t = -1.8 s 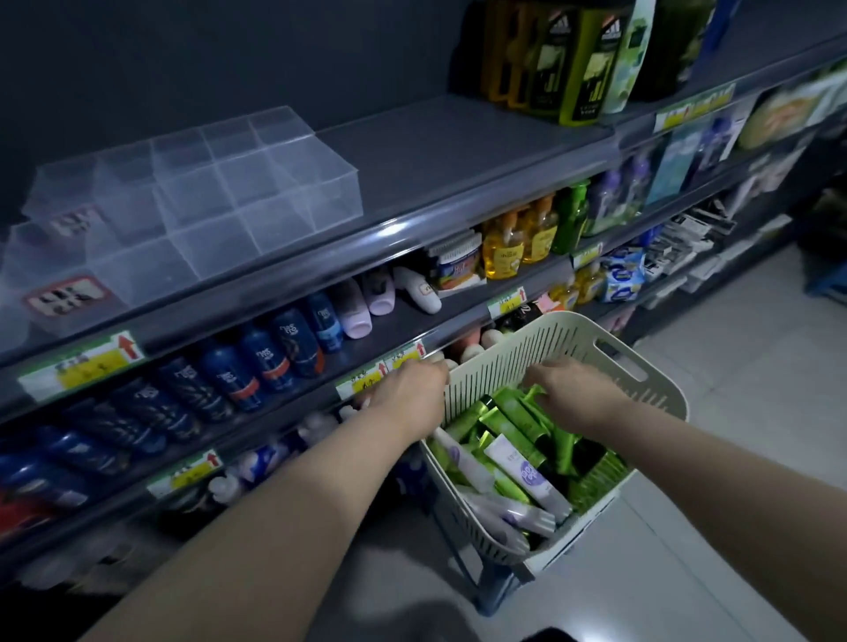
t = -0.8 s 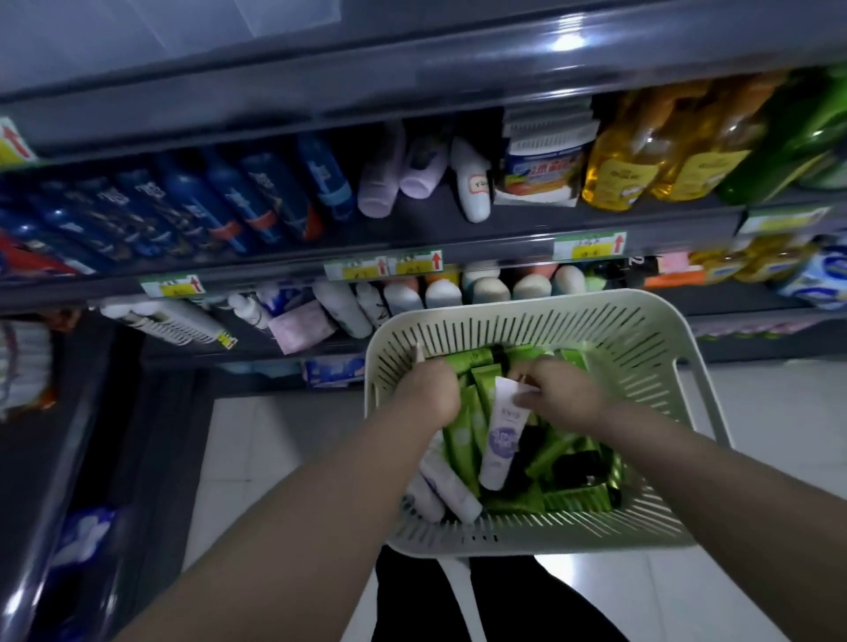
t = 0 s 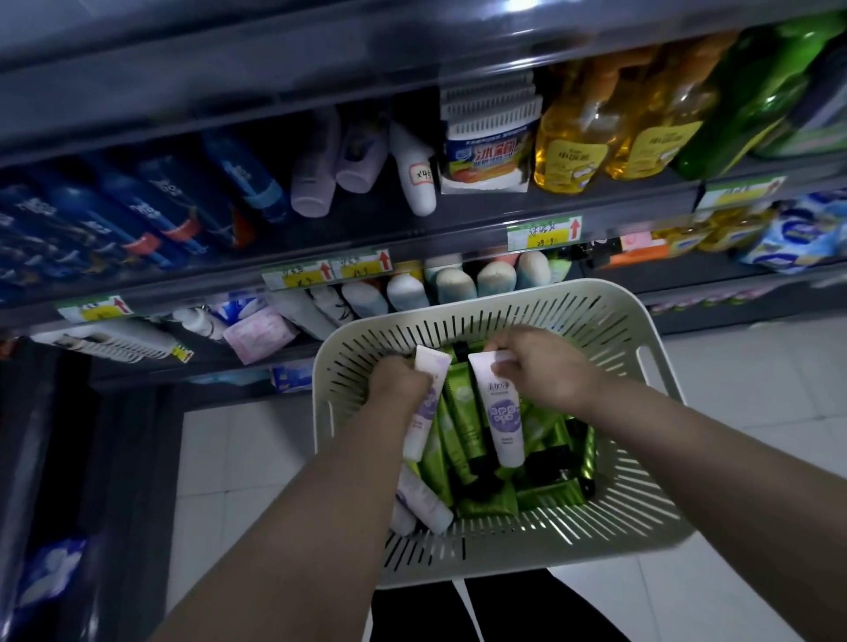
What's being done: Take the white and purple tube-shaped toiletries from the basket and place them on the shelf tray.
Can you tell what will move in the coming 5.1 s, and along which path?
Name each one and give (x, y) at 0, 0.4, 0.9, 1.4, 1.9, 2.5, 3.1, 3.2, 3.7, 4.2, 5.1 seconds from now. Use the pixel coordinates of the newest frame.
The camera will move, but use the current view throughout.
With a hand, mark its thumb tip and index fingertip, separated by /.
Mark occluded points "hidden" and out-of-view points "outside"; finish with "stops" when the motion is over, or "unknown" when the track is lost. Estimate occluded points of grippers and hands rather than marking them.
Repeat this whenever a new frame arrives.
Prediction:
white and purple tube: (423, 404) (422, 372) (8, 441) outside hidden outside outside outside outside outside outside
white and purple tube: (500, 408) (481, 382) (171, 456) outside hidden hidden outside outside outside outside outside
left hand: (432, 379)/(419, 370) (416, 336)/(405, 315) outside outside unknown
right hand: (493, 358)/(485, 349) (474, 352)/(466, 331) (161, 393)/(160, 361) outside unknown

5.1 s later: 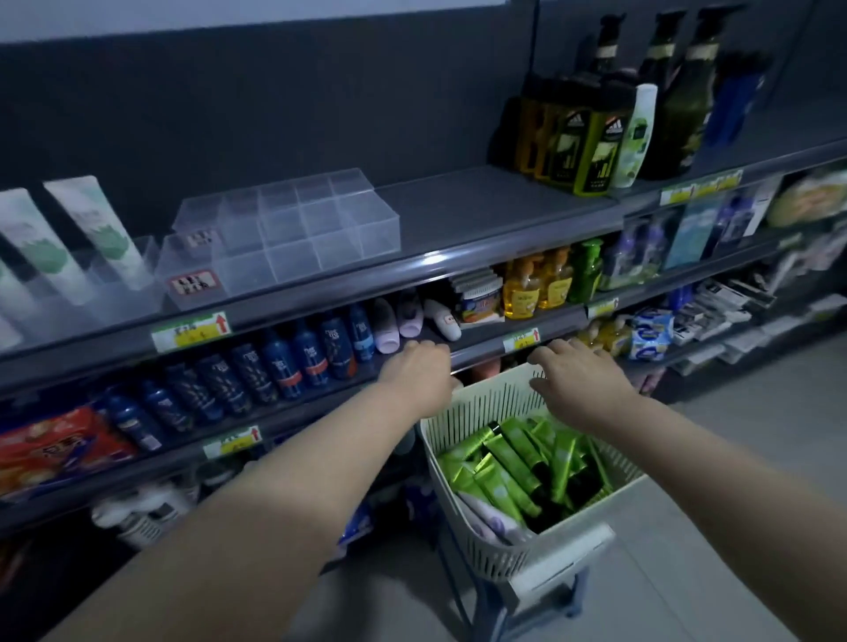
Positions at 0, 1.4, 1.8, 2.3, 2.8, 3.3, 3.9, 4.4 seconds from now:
white and purple tube: (476, 523) (486, 521) (489, 523) (405, 407) (160, 396) outside (10, 266) outside
white and purple tube: (496, 519) (526, 461) (540, 425) (473, 366) (270, 330) (75, 234) (56, 228) (65, 252)
left hand: (455, 374)/(440, 358) (466, 456)/(470, 461) (475, 478)/(476, 477) (376, 384)/(376, 393) (116, 357)/(125, 343) outside outside outside
right hand: (529, 373)/(532, 352) (517, 438)/(508, 434) (531, 409)/(521, 408) (454, 344)/(445, 342) (261, 280)/(247, 276) (88, 171)/(65, 165) (61, 181)/(44, 178) (69, 201)/(54, 197)

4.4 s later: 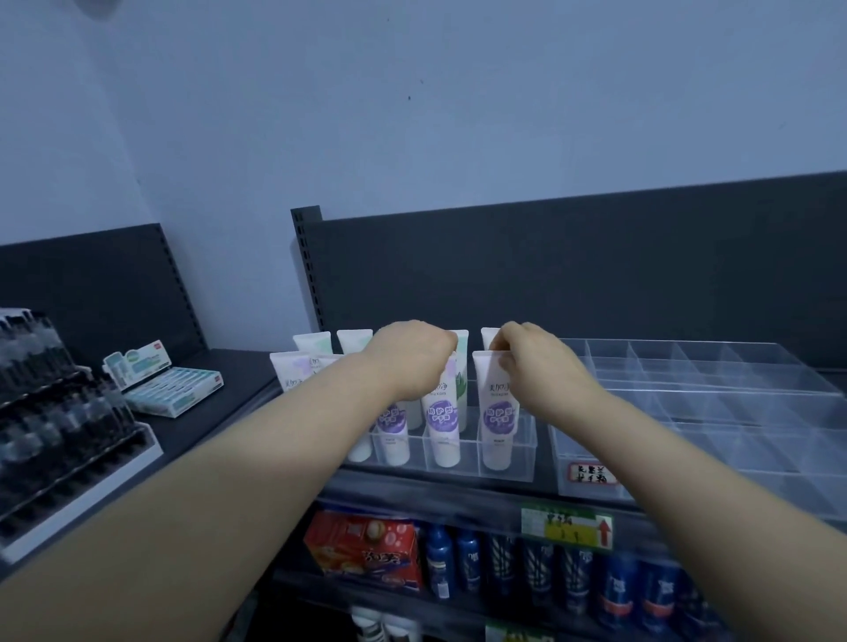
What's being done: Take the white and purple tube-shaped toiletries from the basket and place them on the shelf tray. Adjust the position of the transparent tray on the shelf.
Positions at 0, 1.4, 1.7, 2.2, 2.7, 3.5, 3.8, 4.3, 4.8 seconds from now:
transparent compartment tray: (695, 371) (695, 371) (695, 371) (695, 371) (689, 376) (764, 384) outside outside outside
left hand: (424, 353)/(434, 354) (506, 383)/(521, 335) (634, 432)/(637, 383) (739, 515)/(727, 441) (730, 441)/(702, 403) (822, 410)/(777, 391) outside outside outside
right hand: (511, 358)/(498, 351) (582, 416)/(601, 374) (763, 489)/(776, 433) outside outside/(828, 414) outside outside outside outside

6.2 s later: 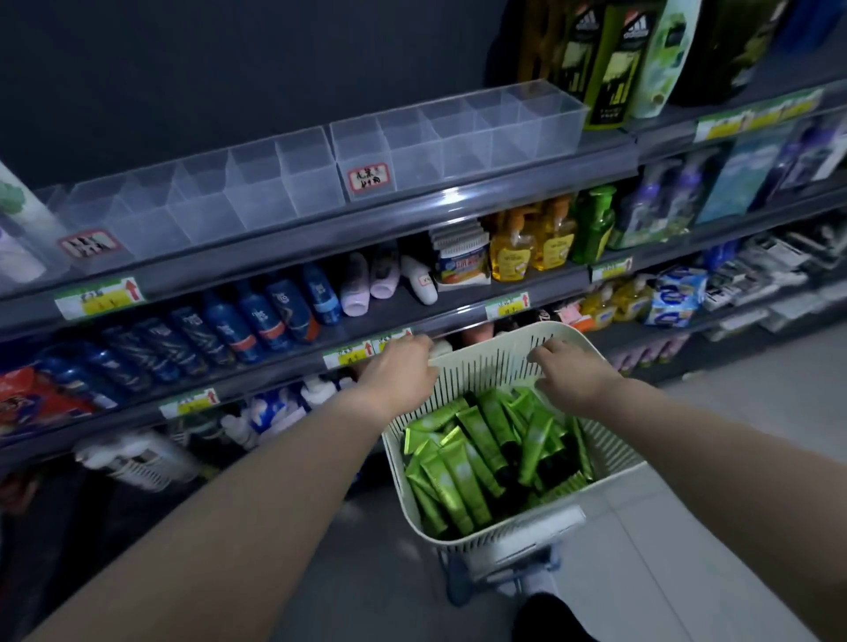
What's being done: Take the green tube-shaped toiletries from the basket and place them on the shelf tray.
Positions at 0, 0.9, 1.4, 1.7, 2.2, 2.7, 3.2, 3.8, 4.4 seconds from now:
green tube with black cap: hidden (485, 446) (488, 458) (479, 443) (328, 381) (115, 237) (6, 99) (54, 154) (37, 150)
green tube with black cap: hidden (533, 430) (546, 420) (533, 415) (407, 367) (247, 241) (63, 90) (52, 97) (63, 149)
left hand: (435, 365)/(429, 344) (478, 422)/(468, 425) (481, 428)/(457, 419) (479, 410)/(469, 408) (305, 348)/(312, 341) (64, 165)/(67, 154) outside (13, 90)/(39, 89) outside
right hand: (535, 380)/(529, 355) (537, 397)/(524, 387) (538, 384)/(523, 376) (523, 378)/(509, 373) (400, 333)/(383, 321) (222, 179)/(205, 163) (27, 9)/outside (5, 21)/outside (25, 97)/(9, 83)

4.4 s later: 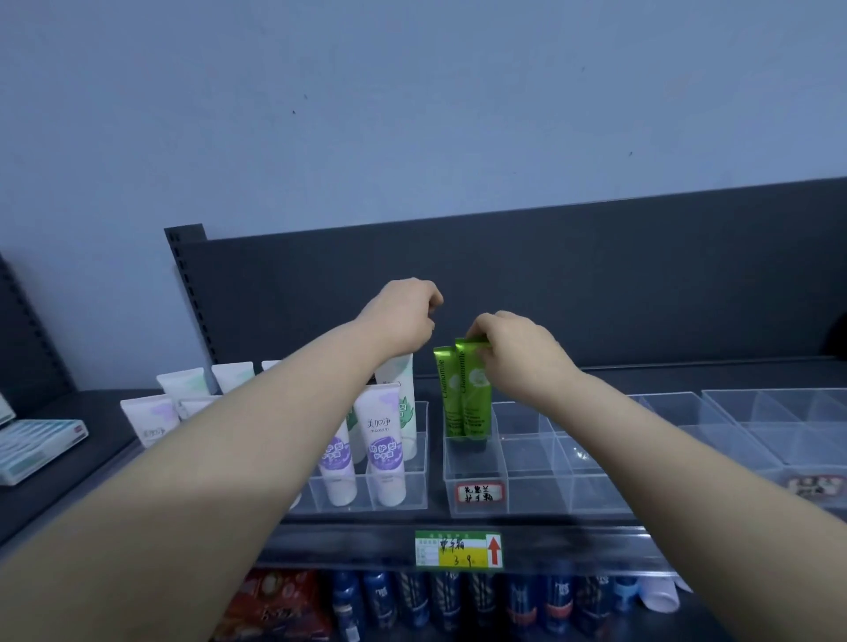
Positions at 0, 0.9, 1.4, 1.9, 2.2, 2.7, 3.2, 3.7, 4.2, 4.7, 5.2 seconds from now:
green tube with black cap: hidden hidden hidden hidden hidden hidden hidden outside outside outside (601, 594)
left hand: (423, 320)/(437, 306) (444, 329)/(449, 308) (547, 416)/(553, 384) outside outside outside outside outside outside outside (562, 476)/(558, 454)
right hand: (482, 356)/(468, 341) (478, 355)/(478, 336) (593, 461)/(585, 425) outside outside outside outside outside outside outside (778, 533)/(733, 496)

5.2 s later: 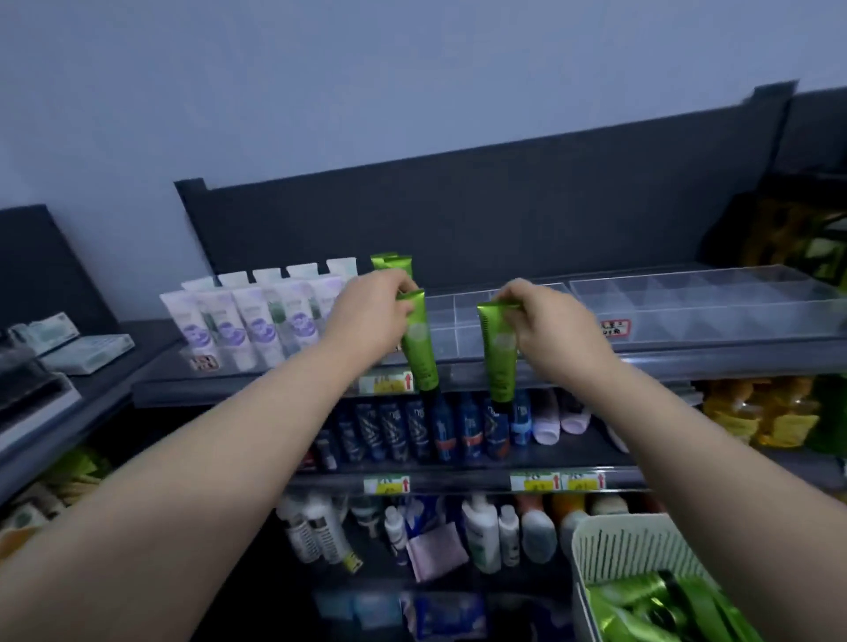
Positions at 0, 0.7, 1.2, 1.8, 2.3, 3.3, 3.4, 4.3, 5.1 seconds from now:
green tube with black cap: (400, 266) (400, 266) (400, 266) (400, 266) (392, 293) (389, 293) (389, 293) hidden hidden
green tube with black cap: (418, 345) (430, 252) (421, 277) (421, 280) (421, 280) (421, 280) (421, 280) hidden hidden
green tube with black cap: (500, 356) (455, 244) (432, 259) (429, 284) (427, 281) (432, 280) (432, 280) hidden hidden
left hand: (409, 296)/(412, 289) (429, 218)/(434, 215) (419, 248)/(419, 253) (402, 242)/(405, 244) (387, 264)/(389, 260) (471, 332)/(476, 308) (488, 373)/(489, 346) (682, 591)/(665, 576) (636, 617)/(627, 611)
right hand: (507, 310)/(495, 298) (466, 217)/(454, 207) (443, 239)/(436, 229) (435, 262)/(429, 249) (426, 248)/(424, 238) (496, 327)/(495, 306) (533, 370)/(530, 348) (788, 594)/(762, 569) (701, 632)/(694, 575)

